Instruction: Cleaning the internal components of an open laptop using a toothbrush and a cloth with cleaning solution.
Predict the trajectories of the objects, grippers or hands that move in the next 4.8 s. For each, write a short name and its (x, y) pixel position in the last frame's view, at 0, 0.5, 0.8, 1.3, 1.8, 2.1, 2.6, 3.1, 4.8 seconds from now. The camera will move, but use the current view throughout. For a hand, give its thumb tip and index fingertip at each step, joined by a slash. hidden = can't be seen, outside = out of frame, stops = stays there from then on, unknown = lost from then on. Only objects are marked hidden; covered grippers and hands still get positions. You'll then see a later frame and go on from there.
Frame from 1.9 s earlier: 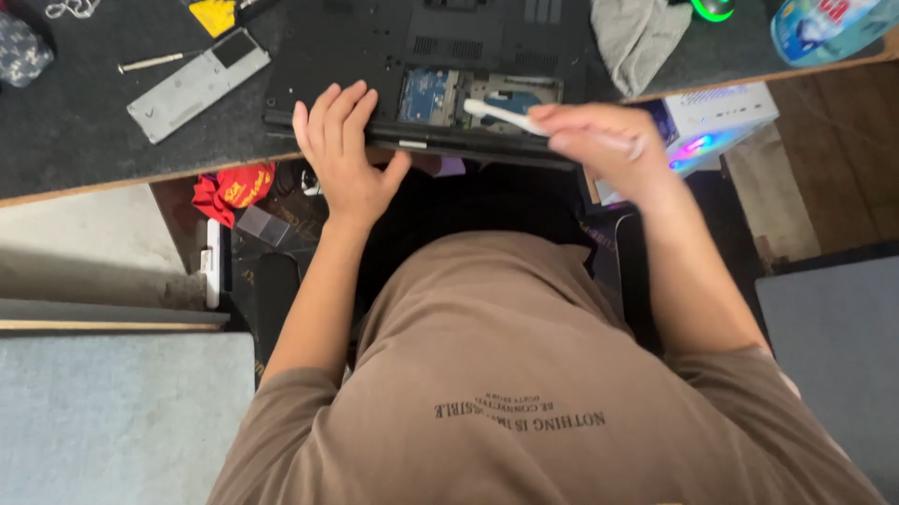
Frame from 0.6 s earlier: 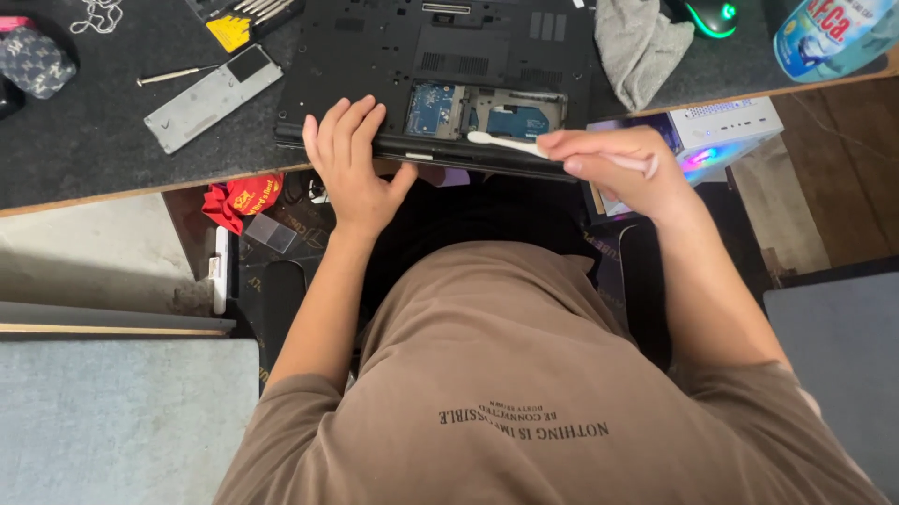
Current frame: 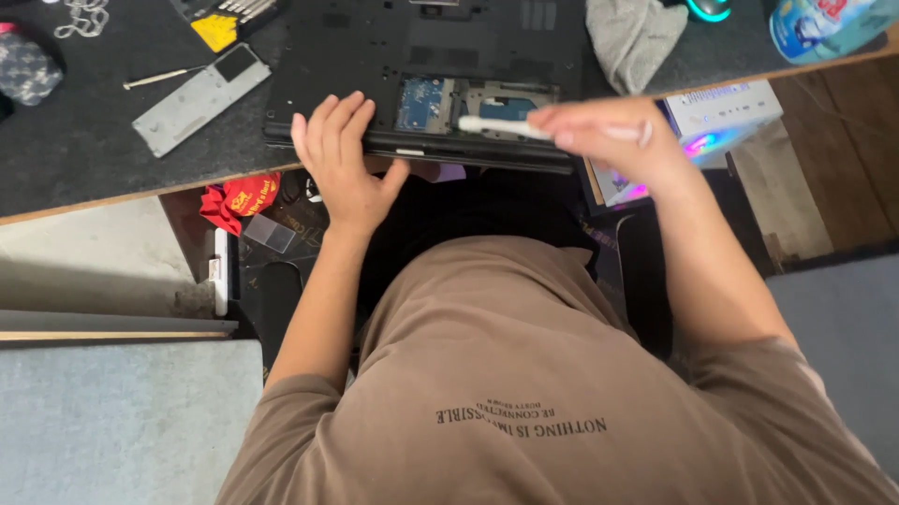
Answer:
white and pink toothbrush: (553, 130) (548, 127) (558, 116) (600, 112) (623, 118) (612, 116) (601, 119) (572, 119) (307, 148)
grey cloth: (632, 38) (632, 38) (632, 38) (632, 38) (632, 38) (632, 38) (632, 38) (632, 38) (479, 48)
left hand: (398, 149)/(370, 107) (396, 149)/(369, 108) (397, 148)/(369, 107) (395, 148)/(369, 108) (396, 150)/(368, 109) (396, 150)/(368, 108) (396, 150)/(369, 109) (395, 150)/(367, 107) (367, 150)/(345, 125)
right hand: (559, 139)/(546, 123) (555, 143)/(544, 128) (563, 132)/(553, 110) (598, 130)/(590, 110) (618, 126)/(608, 112) (608, 133)/(596, 114) (603, 127)/(590, 117) (578, 133)/(566, 115) (517, 41)/(513, 41)

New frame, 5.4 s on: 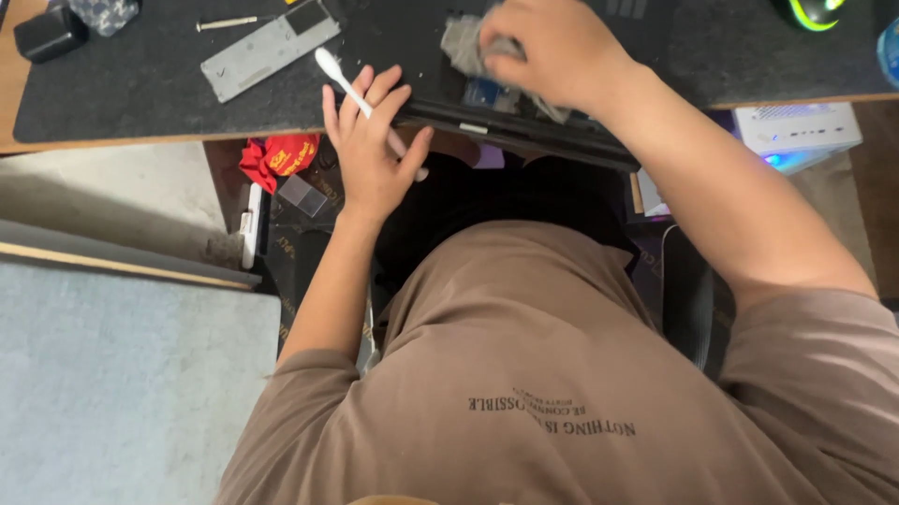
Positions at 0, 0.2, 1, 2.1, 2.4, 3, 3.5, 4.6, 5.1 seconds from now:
white and pink toothbrush: (371, 114) (369, 116) (367, 113) (369, 108) (367, 106) (360, 93) stops
grey cloth: (475, 48) (463, 67) hidden (546, 79) (543, 73) (597, 104) (647, 133) (730, 66) (761, 31)
left hand: (427, 125)/(408, 95) (425, 123)/(406, 93) (426, 124)/(408, 94) (443, 124)/(408, 92) (442, 125)/(408, 92) (451, 119)/(403, 92) stops
right hand: (486, 65)/(486, 57) (473, 82)/(479, 73) unknown

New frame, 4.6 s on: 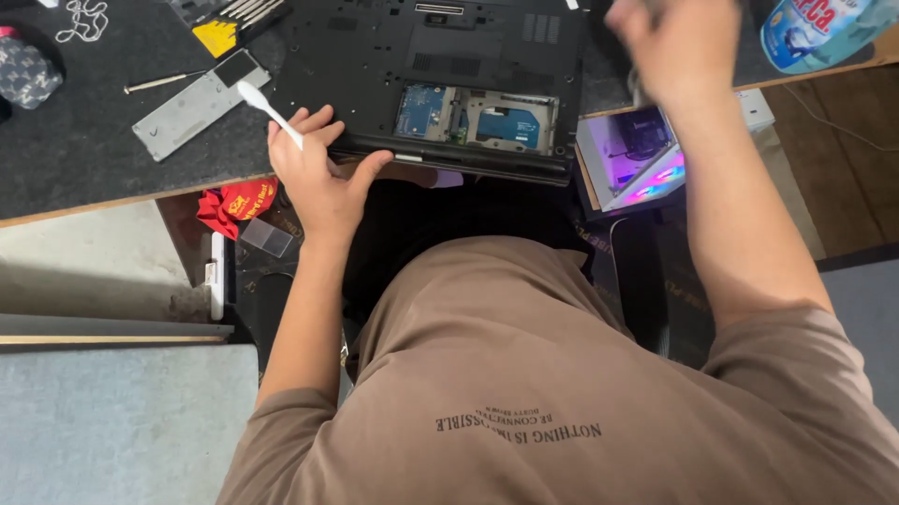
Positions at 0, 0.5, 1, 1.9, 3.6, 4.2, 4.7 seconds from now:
white and pink toothbrush: (295, 136) (297, 139) (297, 142) (296, 144) (355, 129) (569, 184) (615, 158)
grey cloth: (635, 77) (647, 49) stops
blue spray bottle: (822, 29) (822, 29) (783, 72) (648, 159) (817, 18) stops
left hand: (388, 153)/(340, 131) (389, 150)/(344, 125) (383, 149)/(343, 130) (380, 151)/(342, 133) (426, 153)/(381, 79) (601, 244)/(597, 114) (561, 234)/(560, 166)

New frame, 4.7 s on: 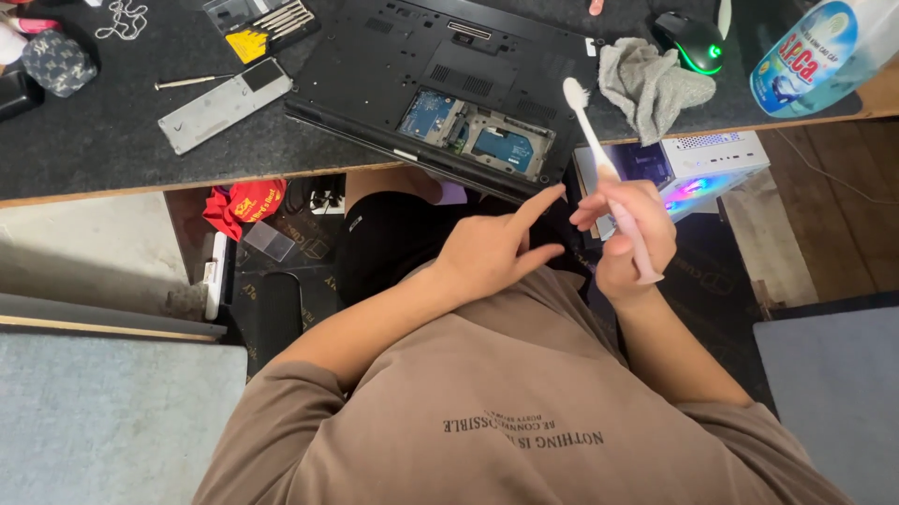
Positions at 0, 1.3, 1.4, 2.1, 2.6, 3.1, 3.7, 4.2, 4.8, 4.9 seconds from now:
white and pink toothbrush: (608, 180) (592, 174) (591, 175) (514, 188) (467, 194) (474, 175) (468, 184) (500, 161) (500, 162) (491, 167)
left hand: (555, 250)/(557, 185) (490, 231)/(494, 190) (475, 235)/(481, 194) (464, 259)/(447, 193) (461, 256)/(444, 191) stops
right hand: (623, 244)/(604, 185) (625, 223)/(598, 168) (615, 219)/(593, 173) (506, 195)/(515, 182) (468, 208)/(462, 208) (473, 184)/(466, 178) (472, 193)/(460, 183) (511, 169)/(498, 158) (509, 165)/(498, 154) (496, 178)/(485, 165)

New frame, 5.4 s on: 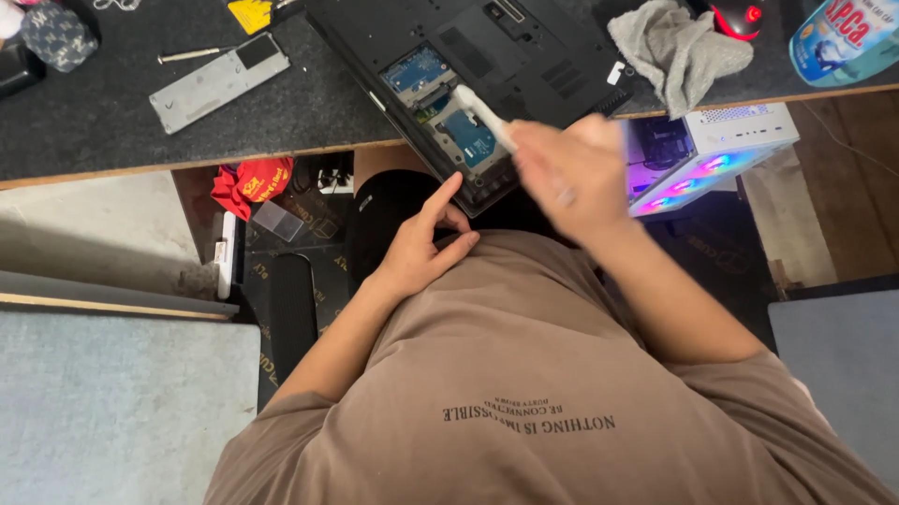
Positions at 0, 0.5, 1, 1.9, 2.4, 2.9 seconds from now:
white and pink toothbrush: (513, 143) (486, 167) (522, 139) (492, 158) (515, 144) (478, 168)
right hand: (524, 151)/(511, 135) (488, 182)/(478, 171) (533, 143)/(519, 132) (505, 167)/(488, 156) (522, 154)/(510, 141) (488, 183)/(471, 164)

